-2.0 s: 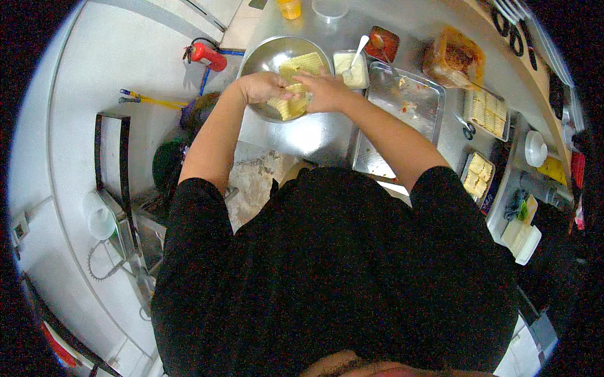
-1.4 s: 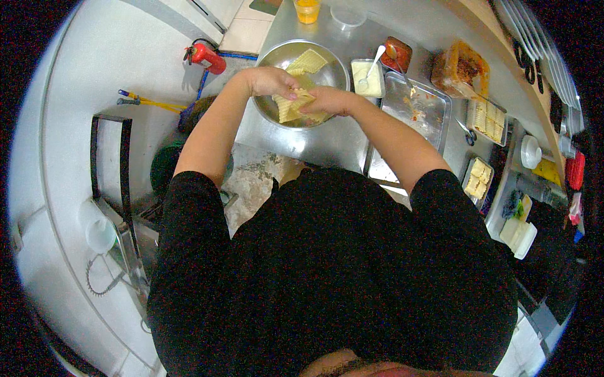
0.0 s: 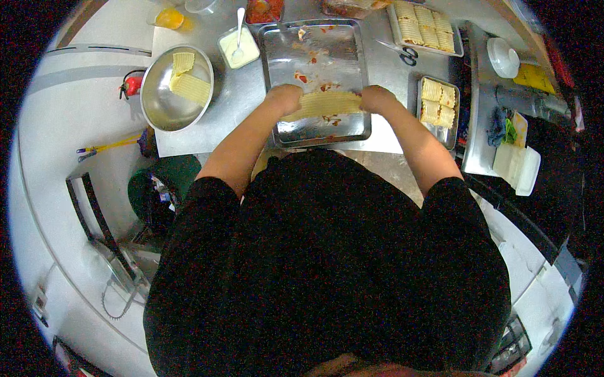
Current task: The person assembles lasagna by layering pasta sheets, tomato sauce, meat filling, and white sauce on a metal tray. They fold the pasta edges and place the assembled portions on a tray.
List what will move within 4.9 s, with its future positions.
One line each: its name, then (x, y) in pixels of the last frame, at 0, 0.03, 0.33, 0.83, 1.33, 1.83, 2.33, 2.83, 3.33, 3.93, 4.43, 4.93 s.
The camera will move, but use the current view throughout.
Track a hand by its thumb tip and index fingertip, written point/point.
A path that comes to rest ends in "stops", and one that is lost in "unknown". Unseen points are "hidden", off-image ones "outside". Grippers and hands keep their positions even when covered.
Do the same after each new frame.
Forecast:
ridged lasagna sheet: (326, 103) (326, 102) (321, 103) (319, 104) (321, 104) (312, 101) stops
ridged lasagna sheet: (188, 81) (188, 81) (188, 81) (188, 81) (188, 81) (186, 79) (203, 80) (188, 93) (170, 95) (174, 88) (310, 74) (319, 73)
left hand: (297, 107)/(296, 100) (296, 104)/(295, 97) (300, 114)/(299, 97) (313, 136)/(317, 109) (312, 132)/(310, 106) (188, 83)/(179, 81) (190, 70)/(186, 71) (180, 83)/(187, 79) (167, 87)/(173, 82) (187, 109)/(190, 103) (278, 80)/(269, 69) (263, 75)/(251, 78)
right hand: (365, 107)/(369, 107) (365, 103)/(370, 103) (346, 109)/(341, 93) (357, 97)/(353, 90) (363, 96)/(355, 83) (359, 108)/(357, 89) (336, 123)/(333, 108) (210, 90)/(214, 74) (166, 88)/(171, 87) (161, 70)/(170, 67) (351, 66)/(357, 62) (373, 65)/(380, 57)

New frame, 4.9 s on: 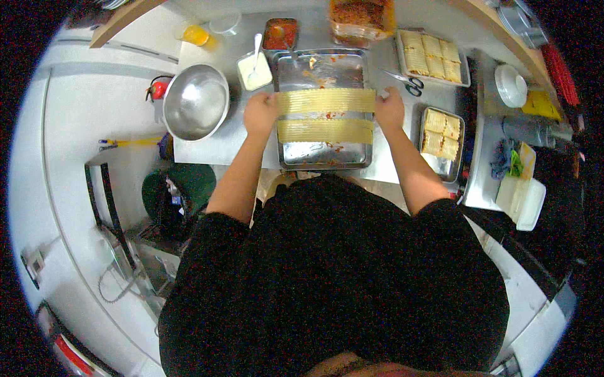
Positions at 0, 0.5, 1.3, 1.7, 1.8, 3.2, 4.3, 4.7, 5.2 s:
large steel mixing bowl: (195, 102) (199, 102) (158, 264) (169, 294) (168, 297) (176, 265) (169, 267) stops
small rectangular tomato sauce pan: (280, 34) (280, 34) (280, 34) (280, 34) (280, 34) (280, 34) (285, 33) (287, 33) (233, 138)
metal tomato sauce spoon: (284, 41) (284, 41) (284, 41) (284, 41) (284, 41) (284, 41) (284, 41) (291, 36) (237, 138)
left hand: (276, 98)/(265, 100) (216, 122)/(220, 118) (180, 270)/(182, 263) (187, 296)/(185, 295) (179, 303)/(178, 310) (185, 272)/(184, 276) (261, 298)/(260, 298) (239, 265)/(237, 264) (214, 167)/(193, 142)
right hand: (379, 95)/(387, 87) (374, 146)/(374, 133) (268, 172)/(263, 165) (259, 179)/(257, 169) (262, 179)/(261, 169) (321, 214)/(325, 203) (302, 38)/(308, 37) (307, 41)/(313, 44) (252, 120)/(254, 119)

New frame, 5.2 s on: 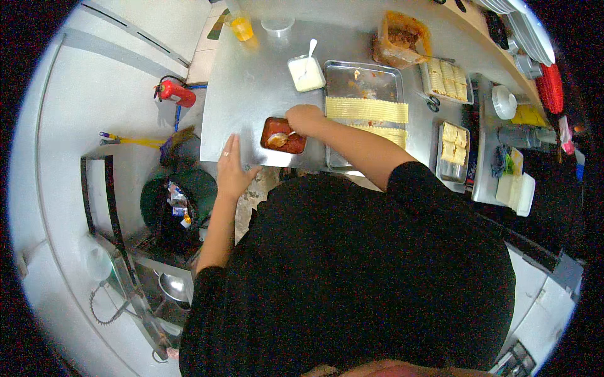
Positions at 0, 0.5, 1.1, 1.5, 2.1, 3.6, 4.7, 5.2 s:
small rectangular tomato sauce pan: (284, 136) (273, 140) (269, 141) (269, 140) (270, 140) (275, 141) (279, 135) (293, 127)
metal tomato sauce spoon: (285, 137) (280, 143) (283, 138) (281, 134) (283, 144) (285, 139) (286, 136) (308, 130)
left hand: (254, 167)/(236, 137) (273, 158)/(259, 131) (281, 162)/(254, 139) (282, 160)/(253, 138) (281, 162)/(253, 137) (273, 151)/(273, 160) (265, 141)/(265, 145) (277, 133)/(275, 134)
right hand: (294, 122)/(294, 122) (289, 133)/(290, 123) (299, 153)/(296, 147) (295, 147)/(295, 144) (298, 153)/(296, 151) (301, 150)/(298, 146) (302, 143)/(301, 140) (329, 145)/(324, 138)

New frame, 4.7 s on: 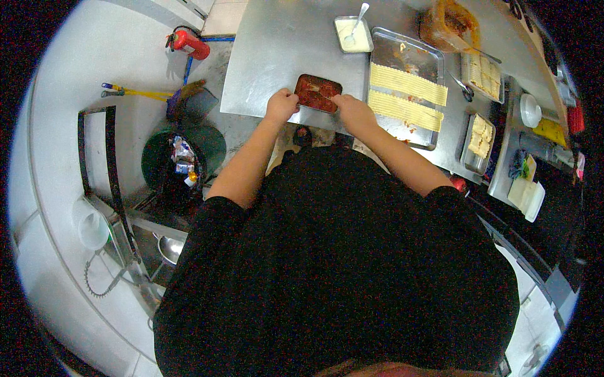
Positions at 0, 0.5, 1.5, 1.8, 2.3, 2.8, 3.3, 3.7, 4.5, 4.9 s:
small rectangular tomato sauce pan: (318, 93) (337, 86) (362, 75) (343, 83) (353, 85) (374, 88) (368, 81) (348, 87) (348, 94) (360, 95)
metal tomato sauce spoon: (323, 95) (350, 92) (400, 74) (401, 83) (403, 75) (378, 94) (410, 84) (409, 91) (409, 101) (378, 102)
left hand: (295, 98)/(295, 102) (314, 91)/(312, 92) (340, 82)/(339, 83) (318, 93)/(317, 94) (326, 90)/(324, 93) (348, 87)/(347, 87) (345, 86)/(343, 86) (322, 92)/(321, 93) (322, 95)/(321, 98) (338, 87)/(338, 89)
right hand: (340, 105)/(338, 102) (370, 112)/(364, 104) (421, 93)/(415, 86) (417, 99)/(410, 92) (423, 96)/(418, 86) (397, 102)/(389, 98) (425, 102)/(419, 100) (418, 105)/(415, 100) (420, 123)/(417, 112) (400, 120)/(394, 115)

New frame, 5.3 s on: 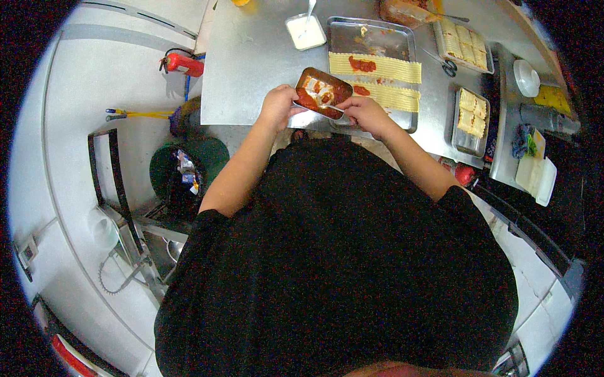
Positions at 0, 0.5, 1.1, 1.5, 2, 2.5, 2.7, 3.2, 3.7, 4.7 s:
small rectangular tomato sauce pan: (323, 92) (310, 89) (283, 94) stops
metal tomato sauce spoon: (330, 106) (379, 95) (370, 99) (405, 107) (374, 101) (388, 75) (397, 77) (378, 73) (351, 71) hidden
left hand: (299, 95)/(297, 94) (286, 97)/(286, 94) (264, 107)/(265, 106) (250, 123)/(253, 125) (248, 158)/(249, 160) (237, 171)/(237, 172) (241, 178)/(240, 181) (241, 182)/(241, 183) (242, 185)/(241, 185) (265, 104)/(265, 103)
right hand: (345, 112)/(338, 110) (392, 112)/(388, 108) (385, 121)/(383, 110) (402, 126)/(404, 118) (382, 121)/(379, 110) (393, 97)/(392, 87) (393, 98)/(395, 94) (387, 97)/(386, 88) (365, 92)/(362, 82) (297, 89)/(296, 88)

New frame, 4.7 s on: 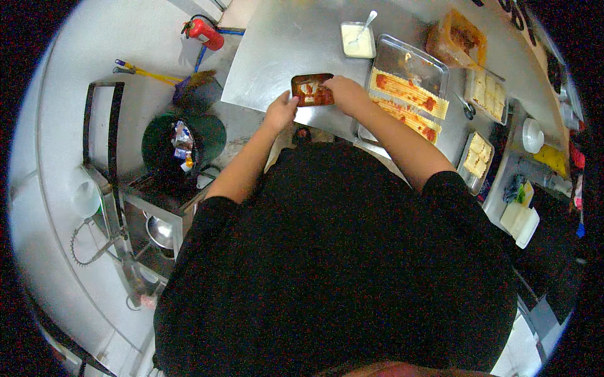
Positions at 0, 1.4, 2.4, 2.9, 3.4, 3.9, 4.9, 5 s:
small rectangular tomato sauce pan: (313, 90) (351, 88) (311, 95) (306, 91) (289, 95) (270, 139) (173, 224) (180, 221)
metal tomato sauce spoon: hidden (402, 93) (416, 115) (415, 138) (409, 129) (309, 145) (180, 210) (179, 221)
left hand: (293, 98)/(291, 96) (328, 88)/(320, 88) (282, 105)/(283, 109) (276, 99)/(277, 102) (265, 100)/(261, 99) (255, 152)/(257, 150) (181, 228)/(184, 230) (186, 224)/(188, 225)
right hand: (333, 93)/(331, 91) (416, 111)/(413, 106) (419, 132)/(418, 129) (410, 155)/(410, 150) (406, 148)/(408, 140) (319, 149)/(310, 140) (196, 217)/(194, 215) (189, 223)/(189, 222)

